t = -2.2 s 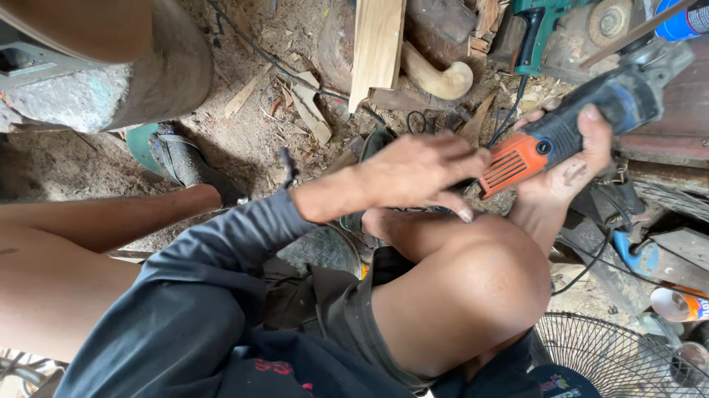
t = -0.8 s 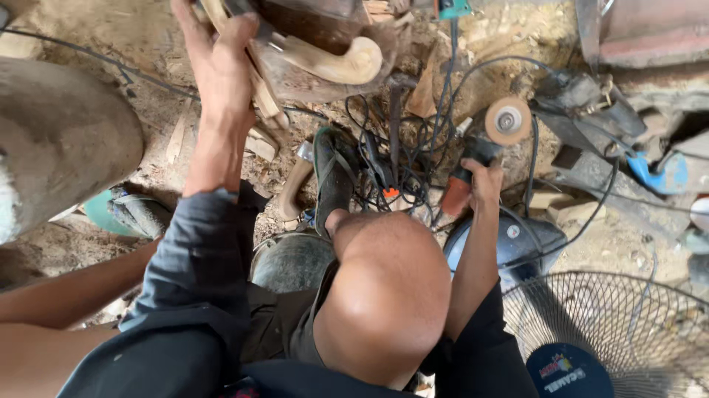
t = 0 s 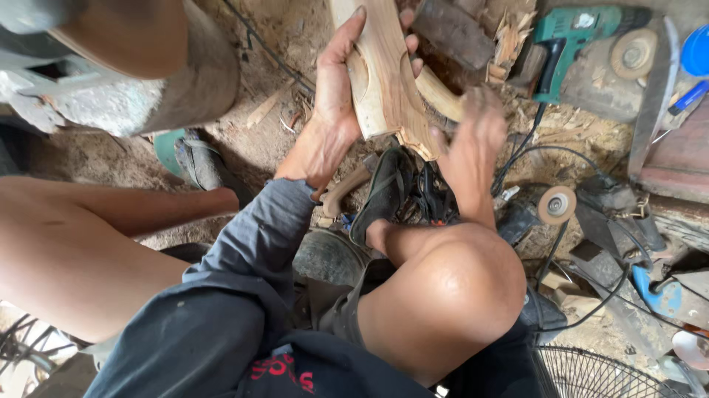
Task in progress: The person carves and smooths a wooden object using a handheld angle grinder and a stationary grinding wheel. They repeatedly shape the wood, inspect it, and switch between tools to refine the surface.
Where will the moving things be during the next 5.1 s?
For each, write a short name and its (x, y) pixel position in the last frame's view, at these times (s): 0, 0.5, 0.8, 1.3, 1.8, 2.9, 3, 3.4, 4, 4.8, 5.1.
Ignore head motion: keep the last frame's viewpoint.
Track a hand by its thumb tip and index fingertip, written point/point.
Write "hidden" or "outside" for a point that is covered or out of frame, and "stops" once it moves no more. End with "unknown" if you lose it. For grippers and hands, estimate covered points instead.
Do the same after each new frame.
carved wooden knife sheath: (379, 55) (343, 45) (354, 50) (376, 36) (366, 49) (424, 148) (430, 169) (417, 186) (420, 106) (417, 148) (401, 190)
machete with curved wooden handle: (430, 86) (438, 29) (517, 169) (461, 255) (447, 276) (417, 269) (411, 290) (403, 298) (390, 227) (399, 254) (404, 275)
left hand: (360, 14)/(401, 6) (314, 29)/(365, 22) (348, 30)/(377, 33) (350, 10)/(382, 14) (339, 1)/outside (429, 164)/(464, 146) (424, 191)/(471, 154) (368, 176)/(464, 153) (421, 90)/(461, 105) (441, 135)/(405, 57) (416, 180)/(365, 92)
right hand: (433, 128)/(474, 86) (459, 146)/(467, 129) (477, 344)/(514, 322) outside outside (402, 340)/(429, 348) (392, 340)/(415, 361) (373, 348)/(407, 372) (356, 299)/(400, 272) (344, 299)/(357, 284) (352, 332)/(355, 303)

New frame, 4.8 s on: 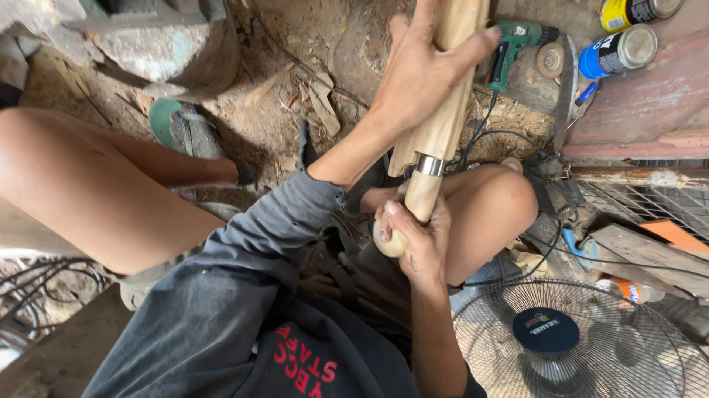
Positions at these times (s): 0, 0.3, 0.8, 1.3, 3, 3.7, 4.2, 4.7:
carved wooden knife sheath: (454, 66) (468, 72) (434, 80) (444, 57) (442, 107) (435, 66) outside (386, 62)
machete with curved wooden handle: (430, 166) (439, 179) (418, 169) (430, 134) (474, 232) (479, 282) outside outside
left hand: (491, 38)/outside (501, 45)/outside (485, 29)/outside (468, 59)/(431, 28) (451, 68)/(434, 51) unknown
right hand: (389, 201)/(400, 188) (402, 223)/(402, 200) (377, 206)/(393, 194) (398, 168)/(407, 164) (424, 187)/(443, 185) (459, 377)/(475, 374) (427, 110)/(447, 93) (415, 96)/(405, 40)

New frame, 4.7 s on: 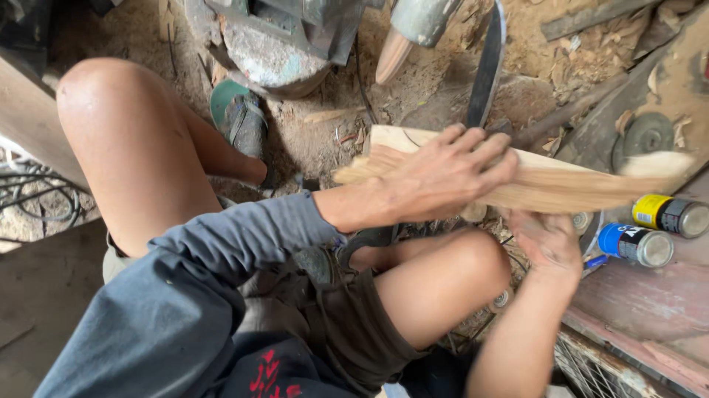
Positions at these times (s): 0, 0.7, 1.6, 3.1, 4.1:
carved wooden knife sheath: (515, 180) (473, 142) (465, 134) (455, 142) (460, 168)
left hand: (467, 188)/(508, 156) (379, 134)/(366, 139) (371, 103)/(372, 121) (370, 110)/(366, 127) (397, 186)/(390, 172)
right hand: (519, 214)/(526, 166) (491, 156)/(487, 140) (494, 148)/(491, 129) (491, 161)/(488, 138) (497, 194)/(489, 168)

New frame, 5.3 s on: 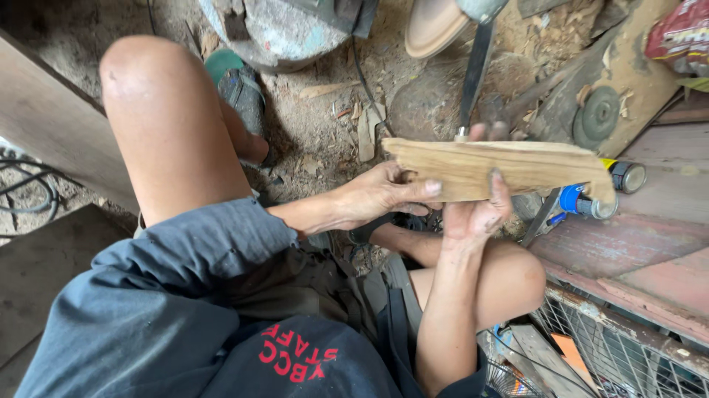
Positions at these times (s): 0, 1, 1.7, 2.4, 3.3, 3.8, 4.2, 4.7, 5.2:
carved wooden knife sheath: (493, 171) (190, 53) (190, 74) (190, 94) (202, 155) (193, 158) (193, 158) (205, 153) (209, 151)
left hand: (432, 189)/(441, 179) outside outside (183, 26)/(156, 30) (145, 55)/(172, 25) (132, 46)/(163, 22) (132, 41)/(168, 21) (151, 39)/(183, 10) (160, 36)/(194, 6)
right hand: (494, 175)/(519, 137) (280, 82)/(315, 63) (369, 30)/(393, 33) (331, 99)/(356, 84) (177, 141)/(176, 114) (176, 134)/(171, 114) (175, 131)/(173, 107) (185, 126)/(186, 99) (184, 123)/(185, 94)

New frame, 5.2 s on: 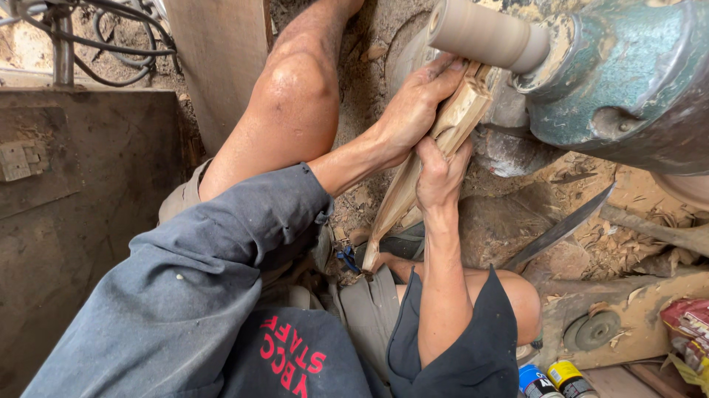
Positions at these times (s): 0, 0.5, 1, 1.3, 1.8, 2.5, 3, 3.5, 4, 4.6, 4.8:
right hand: (425, 137)/(430, 112) (423, 137)/(426, 117) (423, 139)/(426, 117) (425, 143)/(426, 125) (420, 145)/(426, 115) (423, 143)/(426, 115) (422, 147)/(422, 125) (422, 150)/(425, 127) (424, 146)/(430, 114) (429, 138)/(439, 101) (426, 139)/(438, 98)

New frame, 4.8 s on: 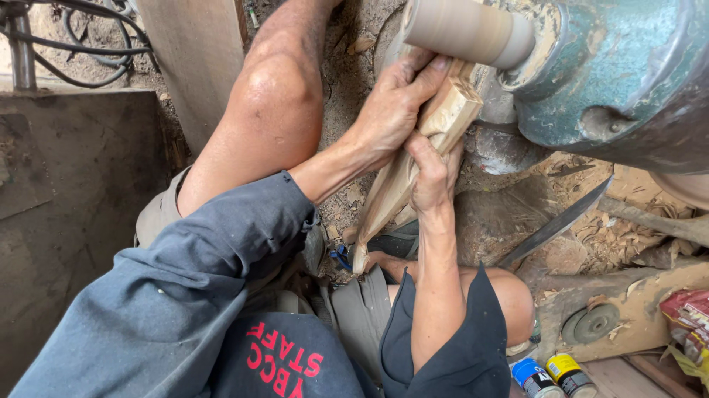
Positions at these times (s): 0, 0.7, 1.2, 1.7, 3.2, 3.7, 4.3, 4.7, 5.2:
carved wooden knife sheath: (405, 164) (405, 163) (404, 163) (427, 138) (407, 161) (402, 160) (402, 178) (386, 176) (374, 167)
left hand: (444, 62)/(462, 43) (439, 66)/(454, 45) (441, 73)/(458, 52) (445, 80)/(470, 67) (442, 63)/(461, 56) (435, 66)/(450, 52) (430, 109)/(447, 91) (418, 99)/(422, 89) (418, 79)/(430, 63)
right hand: (413, 138)/(426, 95) (410, 139)/(418, 103) (408, 141)/(420, 105) (403, 144)/(425, 106) (410, 136)/(414, 110) (404, 139)/(406, 112) (403, 175)/(421, 124) (401, 161)/(405, 126) (383, 139)/(402, 104)

